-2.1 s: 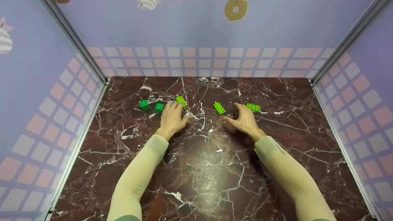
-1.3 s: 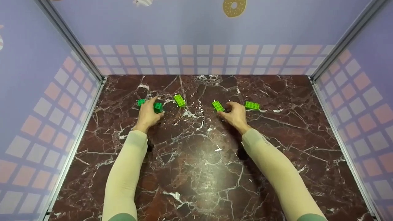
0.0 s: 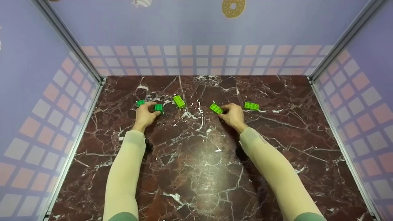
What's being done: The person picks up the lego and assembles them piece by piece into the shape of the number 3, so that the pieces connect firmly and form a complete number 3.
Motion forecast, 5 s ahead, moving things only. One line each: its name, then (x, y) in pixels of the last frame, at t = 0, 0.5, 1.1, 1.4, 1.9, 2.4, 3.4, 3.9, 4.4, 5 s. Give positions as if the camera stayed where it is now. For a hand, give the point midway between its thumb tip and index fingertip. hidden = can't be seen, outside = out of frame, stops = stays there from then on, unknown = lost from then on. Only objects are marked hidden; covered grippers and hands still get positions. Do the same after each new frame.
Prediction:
lime green 2x4 lego brick: (216, 109) (215, 114) stops
dark green 2x2 lego brick: (158, 108) (161, 107) (176, 103) (186, 102) (199, 101) (210, 105) (218, 111) stops
left hand: (157, 105) (159, 104) (174, 100) (185, 100) (197, 100) (208, 103) (216, 108) stops

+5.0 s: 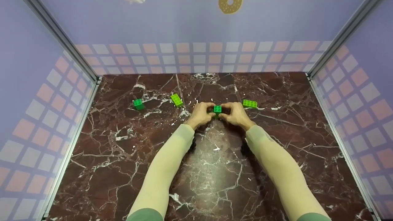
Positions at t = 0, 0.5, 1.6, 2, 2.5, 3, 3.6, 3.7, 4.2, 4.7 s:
lime green 2x4 lego brick: (176, 100) (176, 100) (176, 100) (176, 100) (176, 100) (177, 100) (181, 102) (181, 102) (182, 104) (187, 102)
left hand: (214, 108) (214, 109) (210, 106) (196, 99) (180, 95) (174, 96) (177, 98) (177, 98) (179, 102) (184, 100)

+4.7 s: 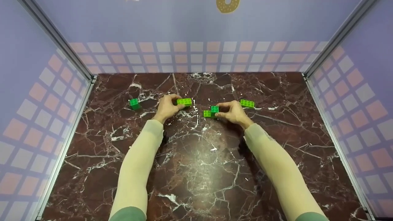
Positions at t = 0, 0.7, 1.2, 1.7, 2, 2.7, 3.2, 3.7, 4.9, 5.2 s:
lime green 2x4 lego brick: (184, 102) (205, 104) (210, 103) (213, 103) (212, 105) stops
left hand: (181, 100) (201, 103) (206, 101) (210, 102) (209, 103) stops

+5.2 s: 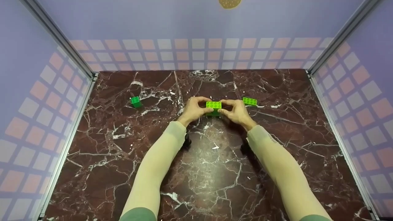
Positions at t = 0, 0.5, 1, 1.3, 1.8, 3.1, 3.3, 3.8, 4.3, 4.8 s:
dark green 2x2 lego brick: (136, 102) (136, 102) (136, 102) (136, 102) (136, 102) (132, 100) (132, 100) (136, 99) (147, 96) (164, 91)
left hand: (210, 103) (209, 102) (194, 98) (178, 93) (157, 89) (130, 96) (130, 96) (135, 97) (146, 93) (163, 88)

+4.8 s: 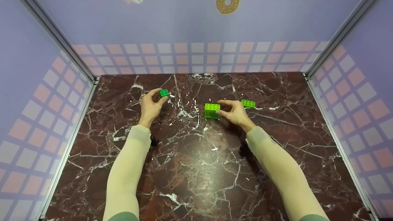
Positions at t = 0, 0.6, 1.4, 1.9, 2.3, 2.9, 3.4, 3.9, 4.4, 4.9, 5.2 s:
dark green 2x2 lego brick: (164, 93) (186, 94) (211, 98) (214, 100) (215, 101) stops
left hand: (163, 91) (185, 93) (209, 97) (212, 99) stops

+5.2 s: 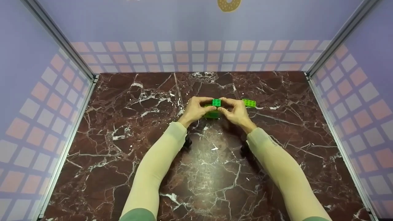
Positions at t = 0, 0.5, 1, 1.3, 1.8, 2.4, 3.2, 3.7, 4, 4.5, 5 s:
lime green 2x4 lego brick: (249, 103) (249, 103) (249, 103) (249, 103) (248, 103) (248, 102) (248, 103) (244, 101) (241, 98) (232, 95) (226, 93)
right hand: (215, 102) (216, 102) (228, 98) (237, 100) (247, 102) (249, 101) (248, 101) (246, 99) (242, 96) (234, 94) (227, 92)

